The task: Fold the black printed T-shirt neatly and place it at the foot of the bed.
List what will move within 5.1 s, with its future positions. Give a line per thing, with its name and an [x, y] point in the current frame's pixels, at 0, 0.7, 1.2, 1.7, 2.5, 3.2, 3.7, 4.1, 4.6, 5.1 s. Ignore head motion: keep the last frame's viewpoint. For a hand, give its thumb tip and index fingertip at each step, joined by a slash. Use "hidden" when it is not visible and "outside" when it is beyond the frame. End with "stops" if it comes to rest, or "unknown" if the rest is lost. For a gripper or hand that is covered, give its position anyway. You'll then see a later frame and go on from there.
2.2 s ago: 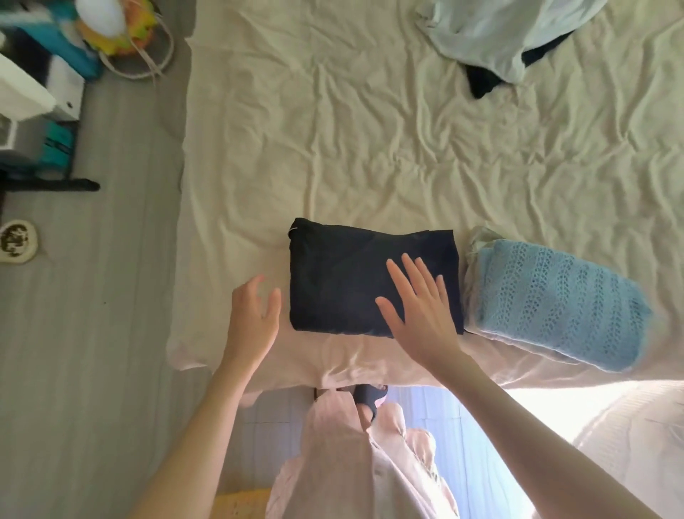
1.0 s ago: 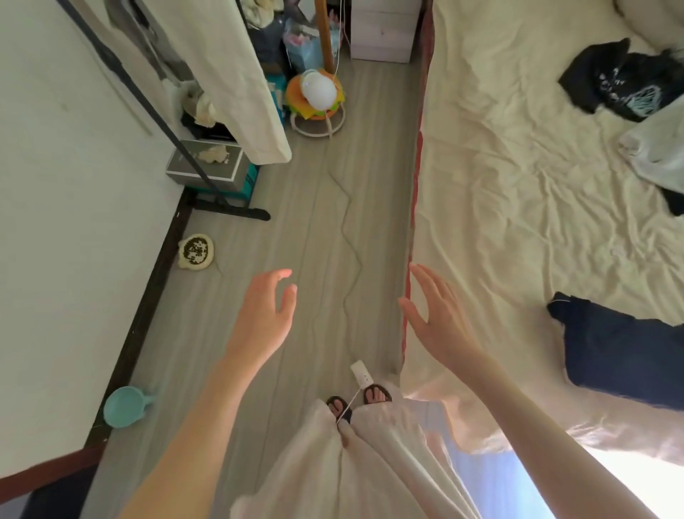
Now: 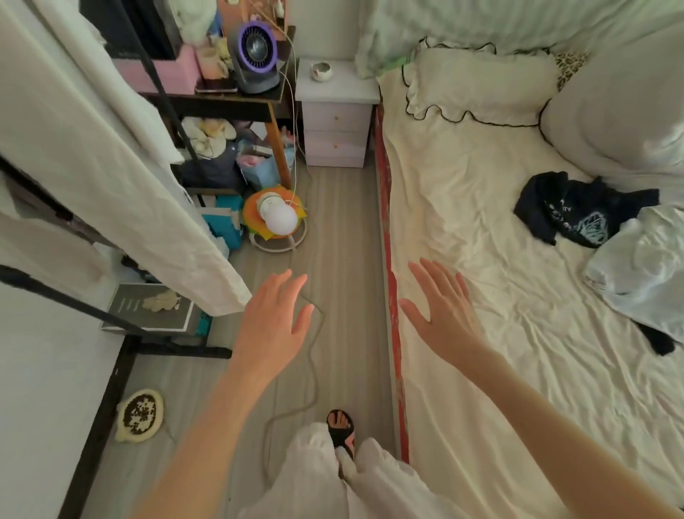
black T-shirt with butterfly print: [577, 211] [577, 211] [577, 211] [574, 207] [554, 178] [537, 161] [595, 166] [589, 169] [584, 140] [579, 134]
left hand: [307, 305]/[301, 275] [385, 144]/[391, 131] [462, 192]/[469, 186] [462, 226]/[471, 217] [511, 171]/[509, 182] [587, 117]/[585, 124] [596, 131]/[622, 117] outside [661, 40]/[662, 39] outside
right hand: [403, 298]/[412, 261] [446, 164]/[463, 149] [522, 214]/[537, 210] [537, 225]/[539, 227] [513, 188]/[507, 189] [562, 145]/[562, 146] [672, 94]/[672, 89] outside outside outside

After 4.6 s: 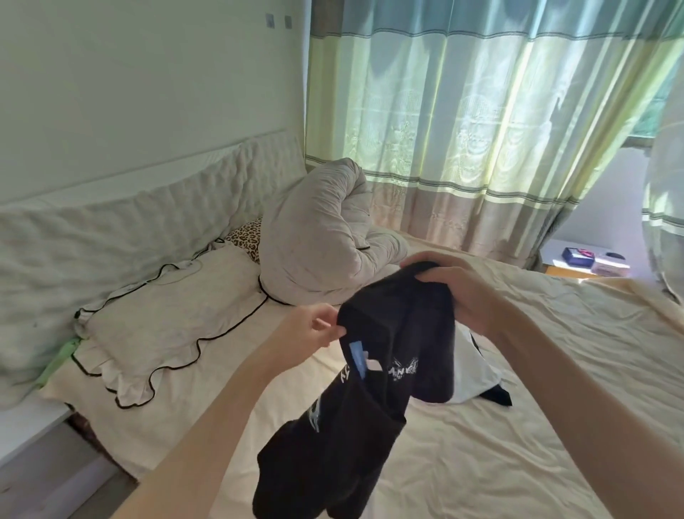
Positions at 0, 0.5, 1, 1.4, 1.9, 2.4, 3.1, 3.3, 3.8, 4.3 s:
black T-shirt with butterfly print: [358, 401] [348, 397] [363, 371] [359, 364] [354, 379] [366, 460] [353, 493] outside [361, 489] [342, 482]
left hand: [345, 326]/[347, 329] [363, 286]/[369, 285] [308, 302]/[316, 297] [269, 276]/[279, 277] [270, 295]/[281, 300] [283, 405]/[297, 382] [249, 410]/[232, 412] [210, 381]/[175, 416] [265, 342]/[267, 341] [284, 401]/[284, 385]
right hand: [411, 282]/[398, 272] [367, 294]/[362, 297] [386, 271]/[381, 274] [461, 260]/[438, 257] [462, 284]/[457, 285] [468, 401]/[443, 388] [522, 382]/[522, 402] [625, 358]/[614, 381] [437, 318]/[440, 324] [367, 379]/[372, 368]

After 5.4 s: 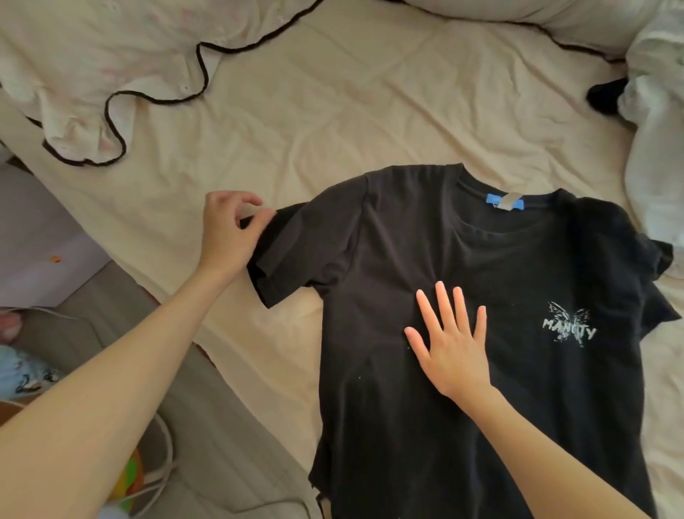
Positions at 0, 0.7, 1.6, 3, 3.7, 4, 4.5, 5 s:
black T-shirt with butterfly print: [476, 364] [474, 366] [459, 331] [464, 344] [483, 367] [485, 373] [469, 380] [456, 376]
left hand: [269, 206]/[262, 203] [252, 187]/[252, 193] [244, 231]/[254, 219] [236, 273]/[236, 277] [343, 338]/[321, 329] [335, 408]/[335, 408] [285, 483]/[279, 474] outside
right hand: [411, 329]/[426, 288] [407, 325]/[423, 293] [370, 289]/[386, 259] [370, 288]/[386, 256] [375, 300]/[384, 268] [454, 453]/[457, 408] [492, 517]/[505, 462] outside/[521, 478]

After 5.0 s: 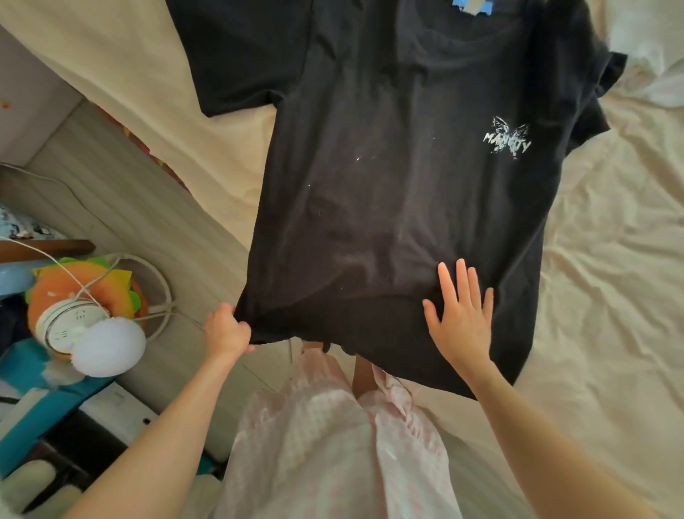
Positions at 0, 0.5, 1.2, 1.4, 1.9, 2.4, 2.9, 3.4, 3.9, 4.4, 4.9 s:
black T-shirt with butterfly print: [401, 187] [401, 178] [430, 177] [423, 171] [433, 168] [440, 171] [488, 146] [469, 156] [535, 166] [473, 172] [481, 163]
left hand: [240, 327]/[239, 318] [374, 298]/[384, 257] [483, 214]/[491, 169] [480, 196]/[482, 152] [482, 197]/[482, 152] [579, 125]/[582, 108] outside [590, 157]/[604, 121] [603, 44]/[583, 77] [585, 63]/[563, 64] [619, 57]/[616, 57]
right hand: [427, 299]/[444, 266] [505, 337]/[511, 346] [603, 187]/[581, 195] [589, 120]/[569, 129] [626, 168]/[612, 170] [636, 184]/[615, 191] [638, 183]/[607, 189] [646, 181]/[615, 185] [629, 132]/[631, 126] [584, 172]/[563, 182] [572, 165]/[569, 161]

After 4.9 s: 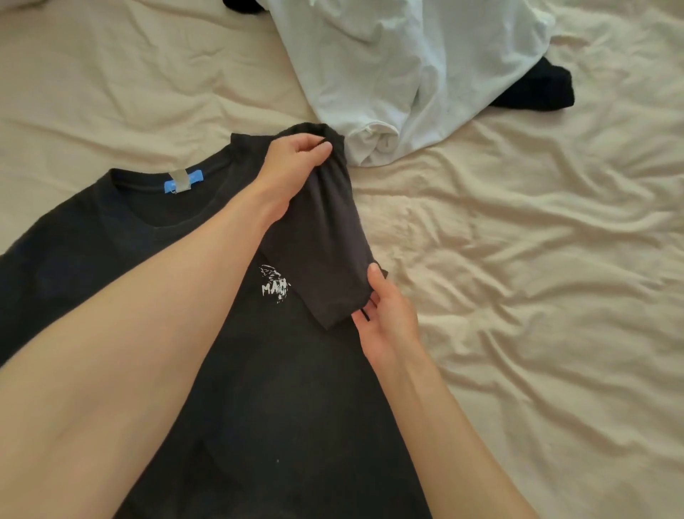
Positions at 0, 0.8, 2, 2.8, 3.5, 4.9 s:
black T-shirt with butterfly print: [246, 337] [238, 352] [166, 396] [160, 404] [143, 389] [221, 401]
left hand: [333, 146]/[337, 143] [270, 228]/[250, 197] outside [49, 378]/[42, 357] [52, 389]/[57, 385] outside
right hand: [362, 267]/[358, 264] [342, 315]/[382, 284] [57, 436]/[56, 389] [99, 304]/[147, 278] [24, 263]/[42, 230] outside

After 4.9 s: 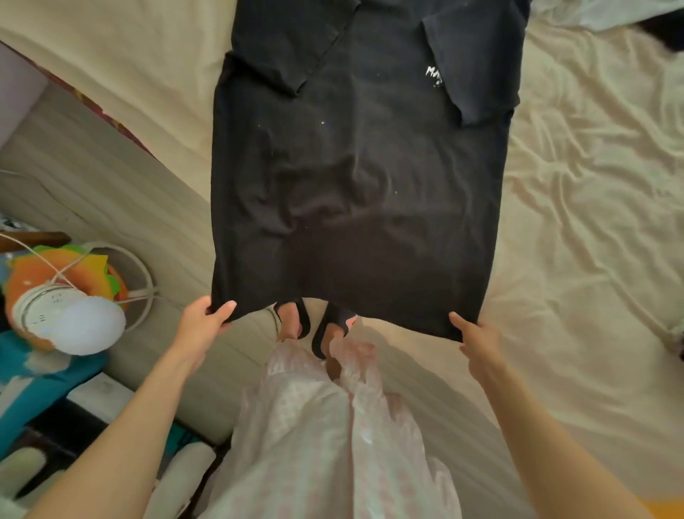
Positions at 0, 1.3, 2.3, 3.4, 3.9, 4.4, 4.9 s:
black T-shirt with butterfly print: [361, 139] [401, 89] [377, 63] [381, 81] [380, 85] [377, 88] [472, 61]
left hand: [231, 304]/[233, 300] [140, 41]/[152, 43] [230, 116]/[218, 138] [229, 100]/[228, 116] [210, 111]/[208, 129] [222, 131]/[229, 132] [525, 129]/[526, 110]
right hand: [451, 314]/[457, 314] [645, 119]/[627, 117] [493, 161]/[470, 186] [485, 147]/[512, 130] [372, 138]/[392, 105] [331, 144]/[328, 138] [586, 107]/[534, 123]

